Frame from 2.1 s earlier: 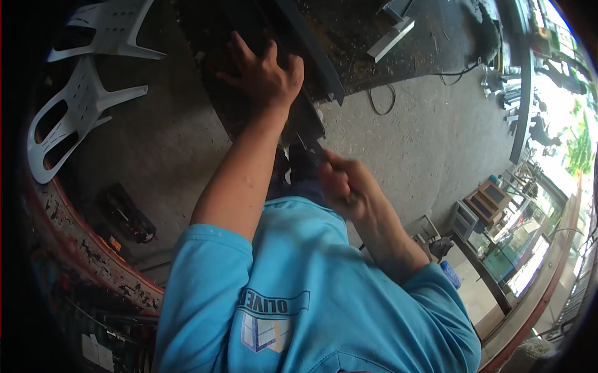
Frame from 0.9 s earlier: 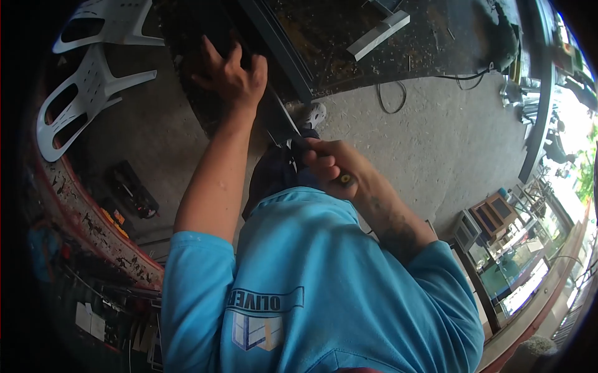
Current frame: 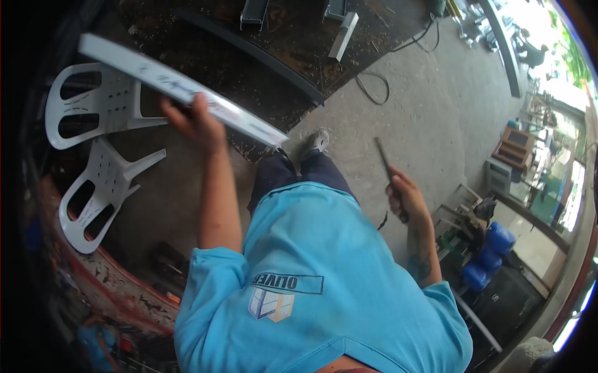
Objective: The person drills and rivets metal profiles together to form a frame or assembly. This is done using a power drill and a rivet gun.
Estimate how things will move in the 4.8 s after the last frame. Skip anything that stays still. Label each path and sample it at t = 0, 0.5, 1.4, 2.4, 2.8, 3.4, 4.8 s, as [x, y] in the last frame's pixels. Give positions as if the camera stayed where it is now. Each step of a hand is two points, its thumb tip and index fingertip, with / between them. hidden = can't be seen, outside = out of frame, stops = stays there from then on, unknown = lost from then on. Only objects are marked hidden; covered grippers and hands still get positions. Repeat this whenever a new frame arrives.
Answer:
metal file with black and yellow handle: [391, 177] [383, 192] [328, 160] [345, 148] [341, 160] [342, 162] [323, 151]
short dark gray metal profile: [187, 93] [242, 122] [251, 104] [256, 99] [255, 98] [244, 86] [253, 90]
left hand: [200, 93]/[166, 84] [230, 125]/[258, 108] [273, 99]/[239, 91] [278, 96]/[246, 87] [278, 97]/[244, 89] [262, 83]/[229, 76] [274, 93]/[245, 80]
right hand: [396, 178]/[389, 169] [382, 195]/[377, 188] [335, 165]/[338, 175] [348, 148]/[352, 157] [344, 163]/[347, 172] [350, 165]/[338, 162] [319, 145]/[317, 149]

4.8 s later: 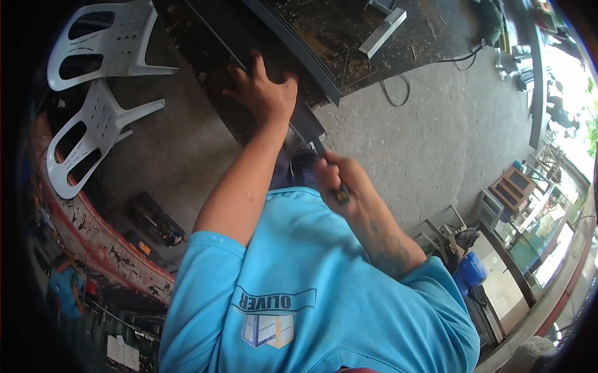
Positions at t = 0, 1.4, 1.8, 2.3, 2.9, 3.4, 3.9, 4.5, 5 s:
metal file with black and yellow handle: [323, 158] [344, 150] [347, 154] [338, 160] [327, 174] [331, 167] [401, 218] [410, 220] [353, 177]
short dark gray metal profile: [262, 67] [266, 73] [261, 71] [261, 73] [266, 69] [267, 64] [234, 54] [222, 51] [222, 51]
short dark gray metal profile: [294, 44] [294, 44] [294, 44] [294, 44] [294, 44] [294, 44] [294, 44] [284, 42] [307, 56]
left hand: [285, 76]/[256, 54] [289, 75]/[264, 51] [290, 74]/[267, 50] [280, 76]/[265, 47] [294, 73]/[264, 50] [297, 75]/[265, 51] [253, 49]/[225, 25] [279, 47]/[253, 29] [321, 64]/[295, 43]
right hand: [321, 148]/[318, 153] [347, 141]/[349, 146] [345, 143]/[346, 149] [337, 148]/[337, 154] [327, 166]/[319, 162] [335, 158]/[333, 167] [406, 219]/[401, 200] [415, 222]/[413, 208] [358, 188]/[350, 188]

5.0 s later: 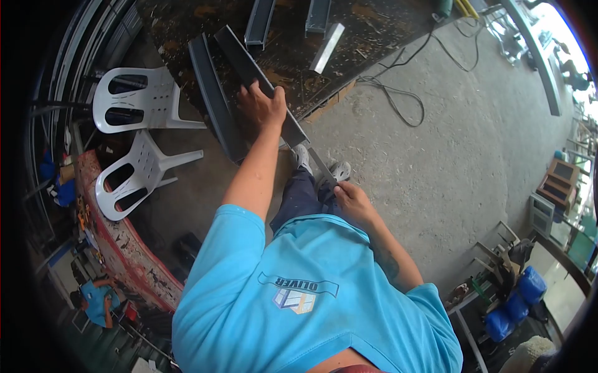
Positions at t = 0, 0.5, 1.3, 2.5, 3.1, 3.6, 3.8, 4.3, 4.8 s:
metal file with black and yellow handle: [331, 179] [315, 172] [325, 158] [293, 164] [293, 145] [299, 151] [302, 148] [306, 139] [312, 133]
left hand: [278, 89]/[256, 81] [276, 90]/[257, 78] [276, 89]/[260, 79] [270, 83]/[252, 71] [269, 82]/[251, 68] [269, 81]/[252, 68] [270, 81]/[253, 69] [269, 82]/[254, 73] [271, 83]/[255, 74]
right hand: [336, 188]/[332, 191] [318, 178]/[319, 184] [325, 162]/[328, 170] [297, 156]/[287, 155] [298, 143]/[288, 148] [301, 142]/[294, 148] [302, 140]/[299, 145] [306, 134]/[305, 136] [313, 126]/[311, 128]

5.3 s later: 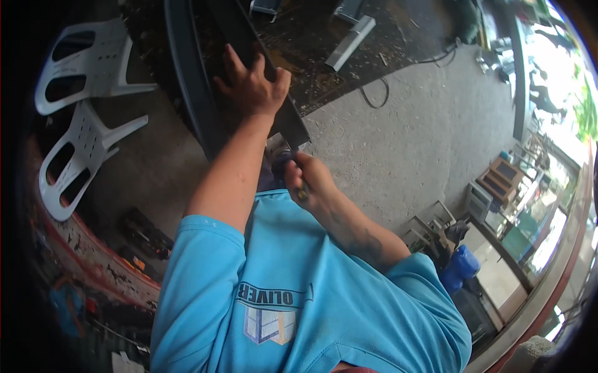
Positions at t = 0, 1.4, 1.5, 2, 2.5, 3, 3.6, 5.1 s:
metal file with black and yellow handle: [296, 168] [344, 183] [331, 183] [309, 166] [321, 158] [327, 178] [312, 184] [331, 157]
short dark gray metal profile: [260, 67] [266, 72] [264, 68] [267, 70] [272, 77] [268, 71] [265, 66] [260, 63]
left hand: [279, 70]/[259, 48] [292, 70]/[271, 33] [291, 77]/[257, 50] [291, 83]/[266, 60] [292, 86]/[266, 61] [291, 84]/[266, 59] [281, 65]/[252, 40] [279, 61]/[253, 38]
right hand: [297, 155]/[294, 163] [349, 199]/[343, 191] [337, 191]/[332, 191] [314, 172]/[313, 178] [325, 165]/[325, 171] [332, 186]/[329, 195] [316, 176]/[307, 179] [327, 147]/[327, 150]

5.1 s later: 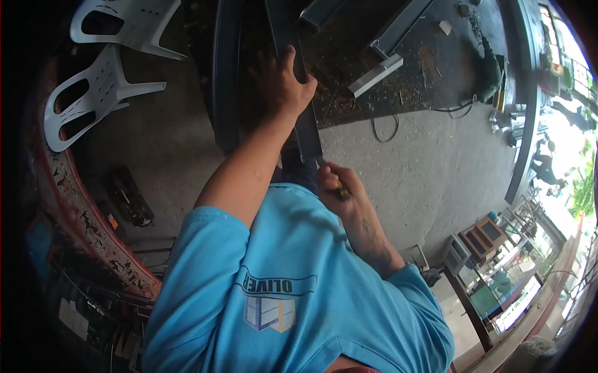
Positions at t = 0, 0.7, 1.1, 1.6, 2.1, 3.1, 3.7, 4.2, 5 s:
metal file with black and yellow handle: [329, 174] [333, 172] [313, 183] [301, 193] [370, 199] [477, 55] stops
short dark gray metal profile: [226, 70] [226, 70] [226, 70] [226, 70] [219, 51] [349, 19] [276, 25] outside [466, 9]
short dark gray metal profile: [292, 70] [293, 70] [294, 69] [293, 62] [294, 6] stops
left hand: [309, 74]/[293, 45] [311, 74]/[296, 47] [306, 75]/[293, 46] [308, 75]/[289, 45] [216, 55]/[198, 38] [374, 69]/[367, 44] [313, 72]/[279, 60] [364, 21]/outside [406, 88]/[376, 62]
right hand: [328, 164]/[327, 166] [337, 166]/[339, 172] [318, 172]/[314, 180] [312, 186]/[305, 203] [377, 196]/[375, 191] [465, 49]/[470, 34] [566, 190]/[564, 182] [417, 26]/[406, 1] [518, 5]/outside

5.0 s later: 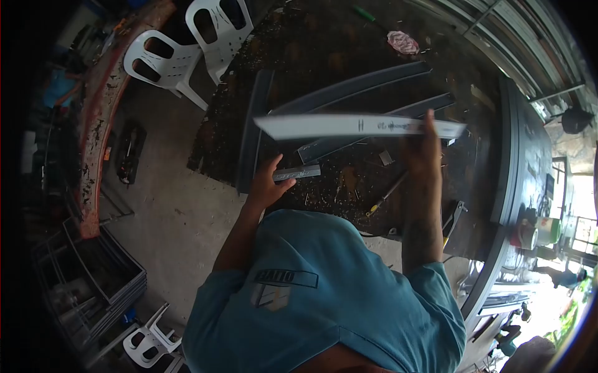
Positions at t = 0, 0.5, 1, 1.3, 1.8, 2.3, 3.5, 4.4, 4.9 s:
short dark gray metal profile: [360, 126] [205, 139] [205, 143] [205, 134] [226, 120] [220, 130] [201, 154] [202, 167] [217, 162]
long dark gray metal profile: [397, 115] [379, 123] [359, 121] stops
green power drill: [429, 213] [429, 213] [429, 213] [429, 213] [429, 213] [431, 212] [373, 138] [327, 139] [324, 140]
left hand: [292, 182]/[280, 156] [240, 129]/[237, 111] [232, 140]/[228, 132] [232, 129]/[230, 120] [275, 143]/[266, 134] [273, 156]/[267, 146] [273, 149]/[272, 136] [270, 134]/[263, 131] [271, 132]/[265, 129]
right hand: [422, 115]/[407, 112] [318, 162]/[321, 133] [311, 146]/[301, 124] [310, 143]/[300, 120] [358, 149]/[363, 137] [430, 219]/[446, 218] [398, 121]/[378, 128] [341, 115]/[330, 129] [330, 132]/[326, 127]

